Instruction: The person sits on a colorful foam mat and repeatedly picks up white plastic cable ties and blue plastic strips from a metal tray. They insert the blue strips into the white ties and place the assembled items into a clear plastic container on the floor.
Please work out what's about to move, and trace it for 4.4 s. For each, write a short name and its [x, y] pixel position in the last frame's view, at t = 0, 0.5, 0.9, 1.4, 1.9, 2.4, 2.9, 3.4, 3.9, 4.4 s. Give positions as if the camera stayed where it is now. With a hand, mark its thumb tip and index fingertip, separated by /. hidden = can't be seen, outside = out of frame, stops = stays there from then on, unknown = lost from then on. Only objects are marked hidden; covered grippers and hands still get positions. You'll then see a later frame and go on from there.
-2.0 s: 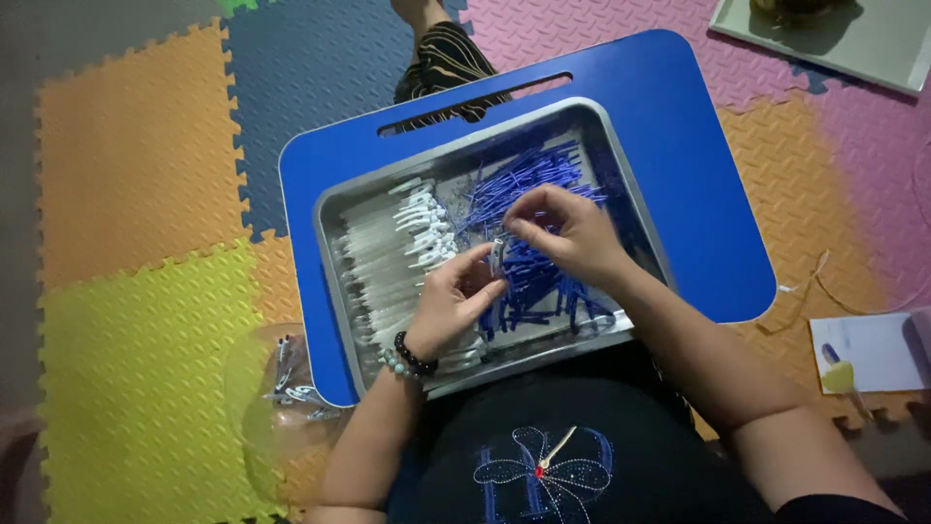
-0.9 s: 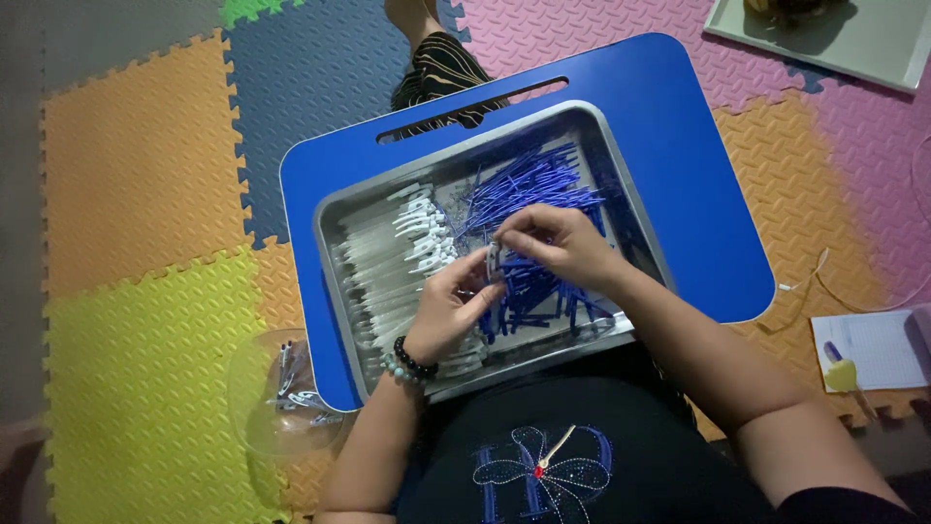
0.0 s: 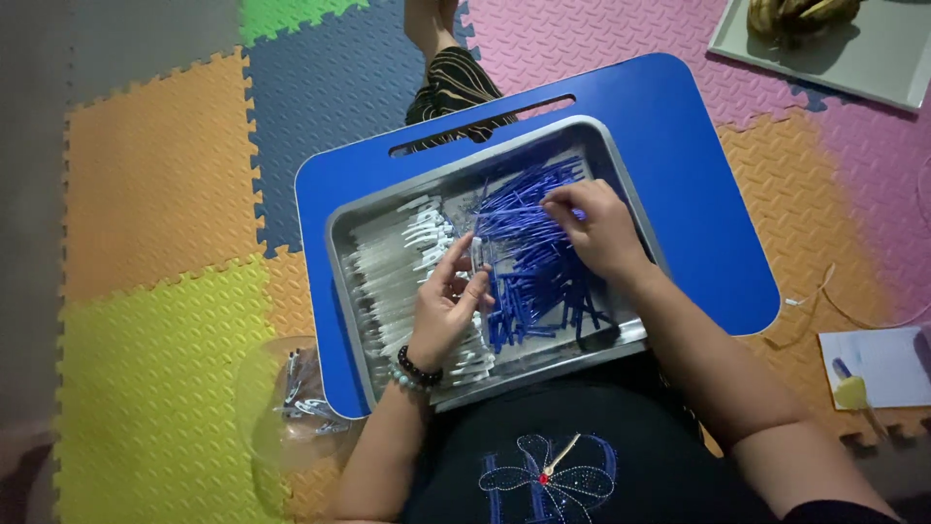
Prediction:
clear pen barrel with white clip: [479, 268] [473, 267] [503, 293] [472, 272] [492, 280] [498, 289] [504, 293] [504, 291] [512, 278] [511, 275]
short blue pen plunger: hidden hidden hidden [545, 258] [520, 238] [511, 254] [519, 244] [517, 245] [528, 238] [530, 235]
left hand: [481, 276]/[465, 233] [477, 273]/[456, 230] [511, 306]/[510, 260] [478, 277]/[452, 228] [498, 289]/[486, 250] [510, 300]/[502, 259] [515, 303]/[512, 264] stops
right hand: [547, 206]/[547, 206] [556, 198]/[552, 196] [566, 184]/[554, 184] [544, 262]/[550, 254] [537, 238]/[522, 232] [519, 257]/[514, 251] [527, 250]/[511, 218] [517, 268]/[504, 214] [534, 223]/[520, 196] [536, 220]/[530, 202]

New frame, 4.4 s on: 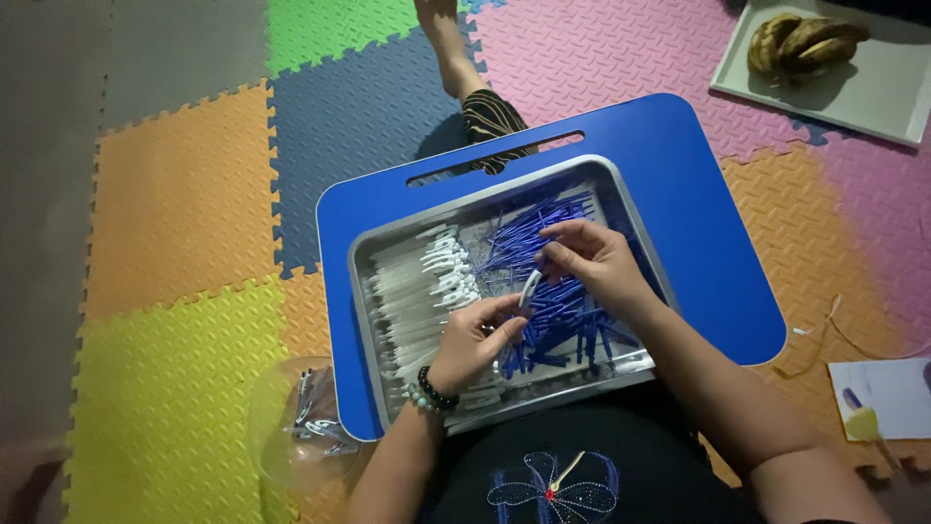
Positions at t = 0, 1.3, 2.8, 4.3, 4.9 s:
clear pen barrel with white clip: [524, 300] [495, 315] hidden hidden hidden
clear pen barrel with white clip: hidden hidden [459, 394] [515, 334] [504, 328]
short blue pen plunger: [543, 262] [514, 286] hidden hidden hidden
left hand: [524, 320]/[525, 294] [496, 338]/[497, 315] [465, 400]/[460, 387] [520, 341]/[523, 322] [508, 338]/[509, 315]
right hand: [549, 248]/[542, 231] [508, 281]/[510, 289] [552, 314]/[552, 318] [527, 298]/[526, 282] [577, 256]/[573, 250]

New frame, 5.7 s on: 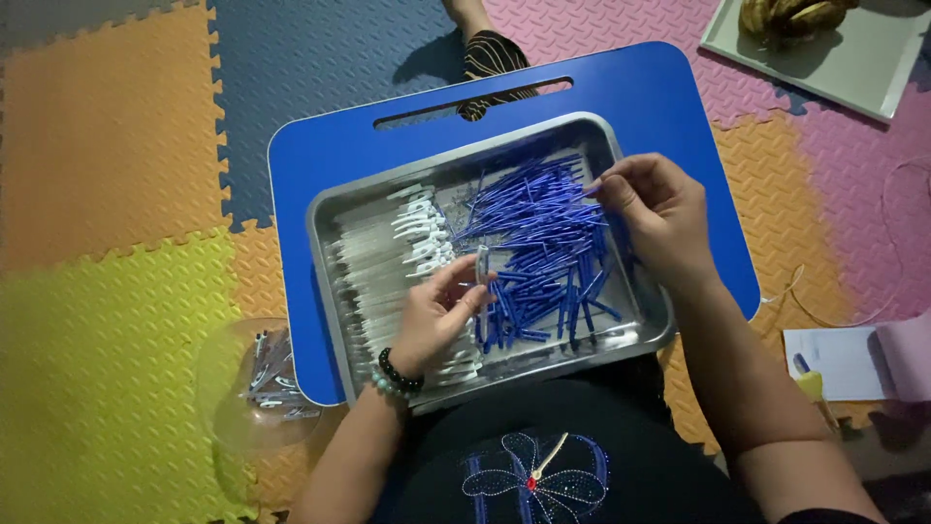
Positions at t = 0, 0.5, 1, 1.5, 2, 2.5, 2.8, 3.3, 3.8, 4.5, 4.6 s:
clear pen barrel with white clip: [482, 282] [492, 293] [487, 297] [480, 291] [453, 266] [463, 287] [465, 287] [483, 291] [491, 291] [489, 281] [491, 280]
thin blue ink refill: [579, 196] [555, 211] [501, 228] [480, 252] hidden hidden hidden hidden hidden hidden hidden
short blue pen plunger: hidden hidden hidden hidden hidden [578, 266] [547, 262] [504, 251] [515, 251] stops
left hand: [483, 292]/[479, 257] [492, 304]/[496, 267] [489, 302]/[493, 263] [482, 301]/[479, 261] [452, 279]/[427, 230] [452, 278]/[417, 226] [459, 282]/[433, 235] [487, 305]/[481, 261] [495, 304]/[500, 273] [488, 294]/[497, 273] [493, 294]/[501, 271]
right hand: [600, 175]/[599, 169] [579, 193]/[582, 183] [522, 197]/[515, 189] [492, 241]/[469, 226] [585, 274]/[577, 283] [596, 281]/[588, 264] [554, 277]/[549, 260] [528, 256]/[520, 246] [527, 244]/[522, 224] [514, 257]/[511, 249] [512, 256]/[508, 246]

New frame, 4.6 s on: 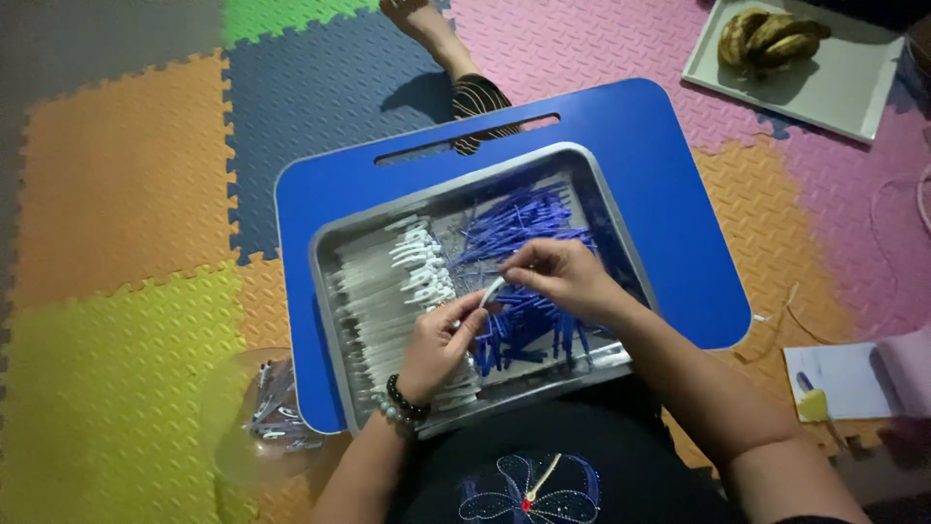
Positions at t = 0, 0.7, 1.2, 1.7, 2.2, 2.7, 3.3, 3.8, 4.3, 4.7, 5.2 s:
clear pen barrel with white clip: [486, 300] [493, 293] [468, 285] [267, 417] hidden hidden hidden hidden hidden hidden hidden
clear pen barrel with white clip: hidden hidden hidden hidden hidden [418, 321] [513, 299] [520, 312] [514, 307] [498, 305] [498, 305]
short blue pen plunger: [505, 275] [520, 263] hidden hidden hidden hidden hidden hidden hidden hidden hidden
left hand: [489, 313]/[496, 292] [478, 316]/[486, 303] [452, 310]/[463, 296] [259, 443]/[257, 443] [410, 337]/[415, 317] [418, 330]/[416, 308] [517, 311]/[514, 267] [516, 326]/[523, 283] [514, 321]/[517, 279] [504, 309]/[499, 264] [503, 308]/[499, 259]
right hand: [505, 276]/[501, 267] [519, 261]/[516, 260] [514, 254]/[504, 238] [505, 280]/[507, 289] [504, 287]/[498, 283] [522, 293]/[513, 283] [534, 266]/[536, 254] [527, 279]/[526, 269] [528, 280]/[525, 279] [553, 255]/[554, 248] [570, 223]/[569, 211]

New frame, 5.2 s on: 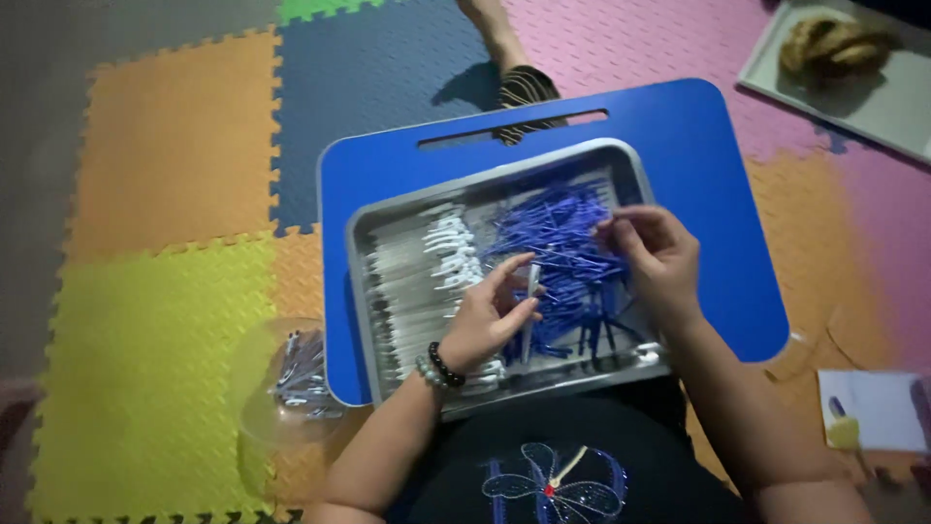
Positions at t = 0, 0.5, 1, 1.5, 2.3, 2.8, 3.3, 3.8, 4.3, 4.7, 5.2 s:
clear pen barrel with white clip: [529, 298] [544, 316] [546, 317] [536, 300] [502, 279] [511, 279] [514, 283] [510, 281] [526, 300] [529, 303] [540, 304]
thin blue ink refill: [585, 240] [589, 250] [575, 266] [549, 261] hidden hidden hidden hidden hidden hidden hidden
short blue pen plunger: hidden hidden hidden hidden hidden hidden hidden [541, 280] [546, 260] [549, 268] [560, 272]
left hand: [535, 302]/[535, 253] [546, 320]/[553, 275] [548, 324]/[559, 280] [537, 311]/[543, 262] [508, 278]/[494, 232] [515, 283]/[509, 239] [517, 289]/[512, 242] [513, 286]/[507, 240] [530, 305]/[535, 262] [531, 312]/[541, 268] [540, 311]/[550, 280]
right hand: [612, 222]/[612, 211] [627, 216]/[626, 205] [592, 242]/[605, 216] [571, 264]/[560, 241] [553, 275]/[551, 274] [549, 285]/[554, 276] [555, 278]/[560, 275] [546, 287]/[552, 279] [556, 266]/[552, 256] [566, 267]/[561, 261] [562, 270]/[566, 248]

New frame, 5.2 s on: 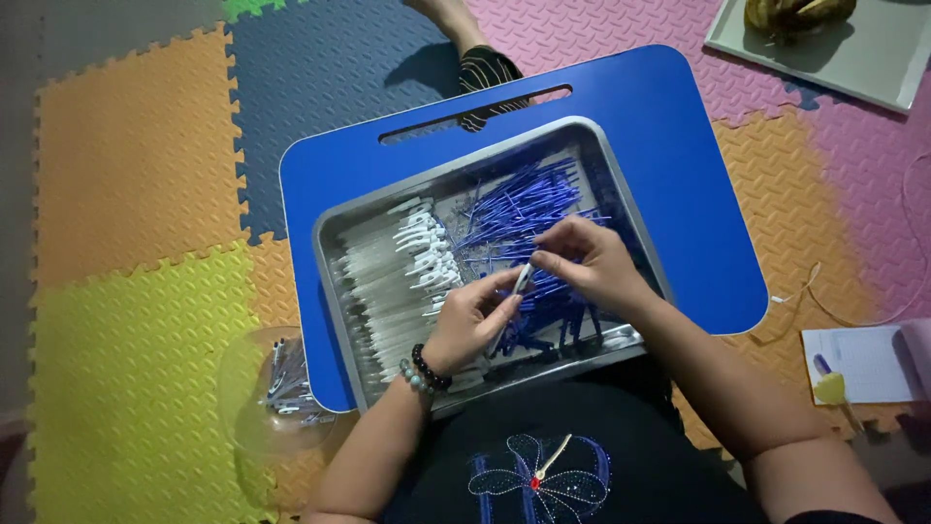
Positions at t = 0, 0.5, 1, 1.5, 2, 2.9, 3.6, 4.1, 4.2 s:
clear pen barrel with white clip: [515, 294] [522, 275] [522, 270] [395, 297] hidden hidden hidden hidden hidden
clear pen barrel with white clip: hidden hidden hidden hidden hidden [419, 302] [503, 286] stops
short blue pen plunger: [532, 261] [549, 237] [548, 240] hidden hidden hidden hidden hidden hidden
left hand: [516, 302]/[524, 269] [512, 294]/[521, 278] [512, 295]/[520, 278] [403, 295]/[411, 264] [240, 390]/[211, 379] [416, 314]/[422, 296] [505, 299]/[503, 255] stops
right hand: [535, 258]/[537, 235] [556, 223]/[553, 219] [548, 234]/[545, 241] [563, 214]/[556, 190] [518, 264]/[519, 265] [507, 279]/[506, 279] [505, 254]/[500, 236] [510, 266]/[509, 256] [510, 268]/[508, 263]

